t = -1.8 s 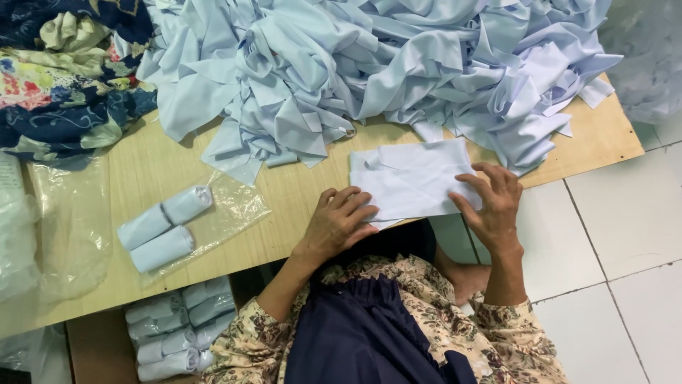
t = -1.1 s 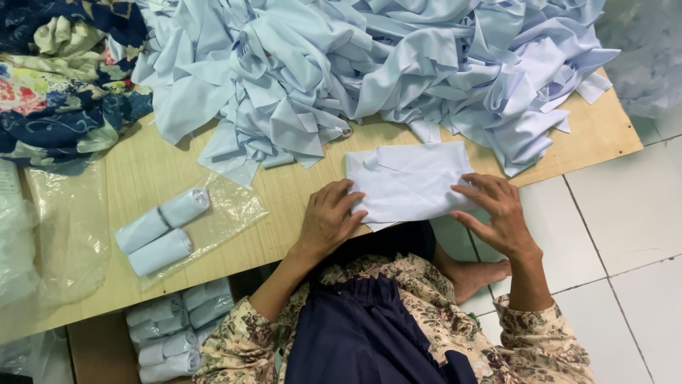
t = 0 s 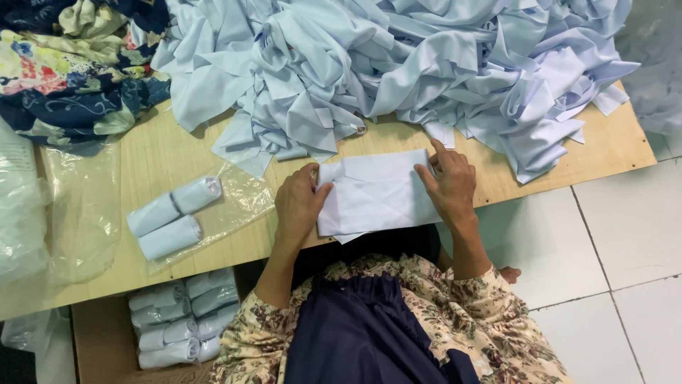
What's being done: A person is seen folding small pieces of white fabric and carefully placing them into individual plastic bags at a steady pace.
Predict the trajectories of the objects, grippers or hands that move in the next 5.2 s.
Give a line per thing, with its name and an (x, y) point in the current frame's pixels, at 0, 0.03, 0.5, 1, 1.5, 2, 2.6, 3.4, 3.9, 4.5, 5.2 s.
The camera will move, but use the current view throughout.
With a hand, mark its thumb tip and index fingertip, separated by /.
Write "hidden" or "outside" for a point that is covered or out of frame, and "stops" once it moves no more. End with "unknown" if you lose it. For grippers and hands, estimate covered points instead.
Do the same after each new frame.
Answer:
left hand: (330, 188)/(315, 169) (329, 186)/(316, 170) (322, 185)/(323, 182) (315, 194)/(326, 187) (315, 192)/(322, 190) (315, 188)/(320, 178) (320, 189)/(318, 173) (341, 175)/(332, 182) (331, 164)/(321, 195) (325, 175)/(316, 200) (337, 191)/(358, 175)
right hand: (419, 163)/(432, 141) (419, 165)/(429, 142) (430, 168)/(425, 158) (433, 188)/(425, 185) (436, 179)/(426, 173) (427, 159)/(424, 152) (422, 162)/(421, 154) (414, 165)/(402, 154) (414, 165)/(408, 153) (382, 167)/(373, 152) (415, 179)/(433, 172)

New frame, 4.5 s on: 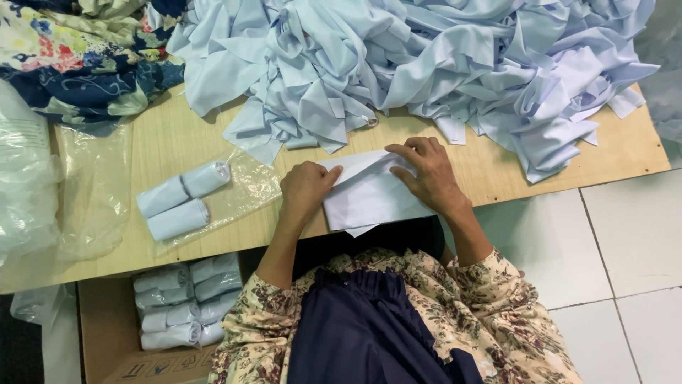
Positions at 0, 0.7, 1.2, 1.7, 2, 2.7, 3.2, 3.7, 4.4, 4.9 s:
small pale blue-white fabric piece: (378, 191) (387, 184) (391, 182) (377, 186) (371, 188) (365, 193) (362, 195) (357, 194) stops
left hand: (337, 169)/(326, 193) (347, 186)/(370, 171) (371, 194)/(385, 178) (355, 178)/(351, 157) (340, 181)/(343, 161) (344, 238)/(363, 214) (353, 228)/(357, 221) (344, 222)/(344, 215) (336, 213)/(341, 208) (353, 214)/(339, 194)
right hand: (394, 164)/(387, 149) (427, 178)/(445, 172) (423, 167)/(425, 157) (363, 212)/(355, 198) (355, 214)/(340, 205) (407, 213)/(384, 205) (393, 213)/(387, 209) (387, 198)/(384, 189) (377, 199)/(379, 185) (389, 200)/(385, 183)

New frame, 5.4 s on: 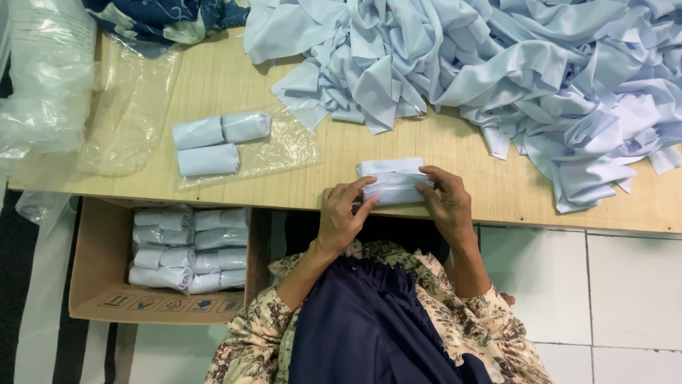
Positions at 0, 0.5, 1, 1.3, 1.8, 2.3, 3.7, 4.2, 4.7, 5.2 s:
small pale blue-white fabric piece: (393, 181) (394, 180) (392, 177) (394, 177) (398, 180) (399, 180) (404, 188) (407, 186) stops
left hand: (378, 199)/(376, 177) (375, 179)/(377, 171) (368, 192)/(355, 189) (375, 186)/(363, 187) (383, 189)/(384, 183) (404, 202)/(403, 193) (394, 219)/(397, 207) (401, 209)/(396, 202) (398, 196)/(399, 182) (401, 191)/(399, 186)
right hand: (416, 187)/(423, 169) (417, 176)/(418, 161) (417, 174)/(418, 160) (418, 174)/(418, 161) (421, 181)/(421, 167) (425, 181)/(426, 167) (415, 214)/(405, 204) (415, 205)/(413, 200) (413, 198)/(419, 200) (416, 188)/(424, 177)

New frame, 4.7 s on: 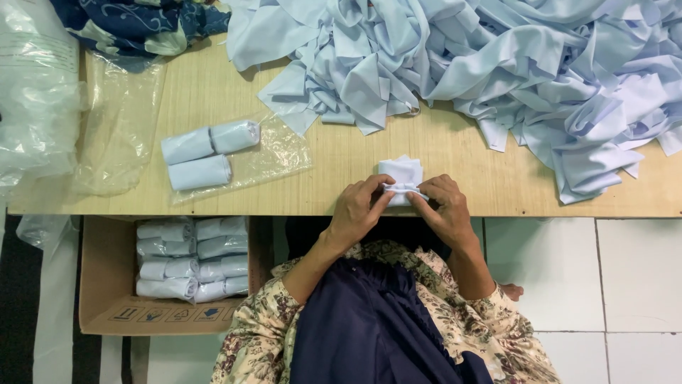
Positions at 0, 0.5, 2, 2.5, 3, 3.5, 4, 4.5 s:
small pale blue-white fabric piece: (401, 182) (402, 180) (400, 166) (401, 175) (400, 187) (405, 193) (410, 220) (408, 220)
left hand: (392, 194)/(392, 180) (395, 188)/(392, 183) (395, 164)/(385, 153) (390, 177)/(388, 148) (390, 198)/(405, 147) (408, 199)/(403, 168) (404, 217)/(411, 191) (404, 213)/(410, 188)
right hand: (408, 195)/(414, 196) (410, 184)/(417, 172) (409, 157)/(409, 153) (401, 170)/(402, 162) (393, 199)/(402, 159) (407, 194)/(409, 177) (418, 209)/(418, 200) (415, 205)/(418, 198)

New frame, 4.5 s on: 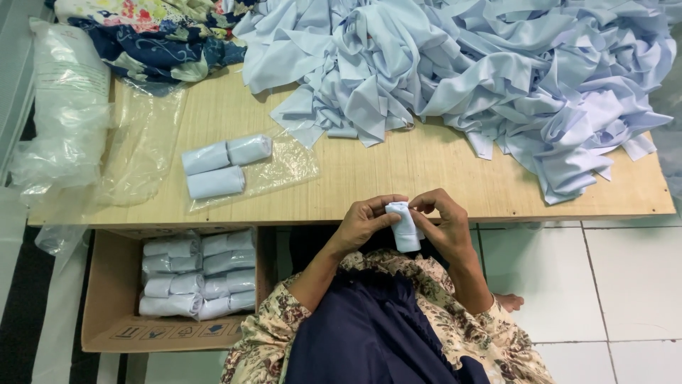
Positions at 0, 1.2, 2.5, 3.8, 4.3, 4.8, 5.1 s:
small pale blue-white fabric piece: (403, 226) (397, 229) (391, 206) (379, 180) (371, 174) (383, 171) (369, 179)
clear plastic bag of fabric rolls: (248, 166) (248, 166) (248, 166) (299, 180) stops
left hand: (399, 219)/(403, 197) (403, 231)/(402, 186) (348, 176)/(343, 166) (366, 195)/(364, 195) (368, 196)/(365, 195) (366, 196)/(359, 197) (356, 196)/(344, 180)
right hand: (409, 212)/(411, 204) (403, 222)/(403, 207) (402, 204)/(402, 189) (390, 181)/(398, 166) (381, 173)/(388, 159) (393, 171)/(401, 158) (378, 179)/(386, 164)

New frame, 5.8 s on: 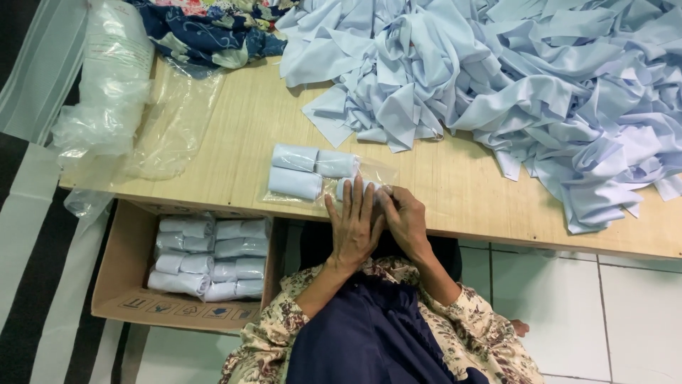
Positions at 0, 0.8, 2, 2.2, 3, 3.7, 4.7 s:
small pale blue-white fabric piece: (359, 191) (334, 188) (337, 195) (341, 196) (348, 199) (343, 204) (306, 221)
clear plastic bag of fabric rolls: (329, 179) (324, 176) (334, 183) (340, 183) (348, 186) (346, 185) (331, 213)
left hand: (383, 212)/(373, 183) (385, 211)/(374, 183) (379, 235)/(377, 209) (362, 224)/(379, 213) (365, 219)/(360, 221) (342, 215)/(340, 219) (318, 230)/(304, 222)
right hand: (378, 194)/(381, 195) (385, 187)/(385, 167) (368, 183)/(377, 180) (382, 190)/(391, 192) (383, 199)/(391, 186) (389, 206)/(390, 198) (343, 254)/(336, 261)

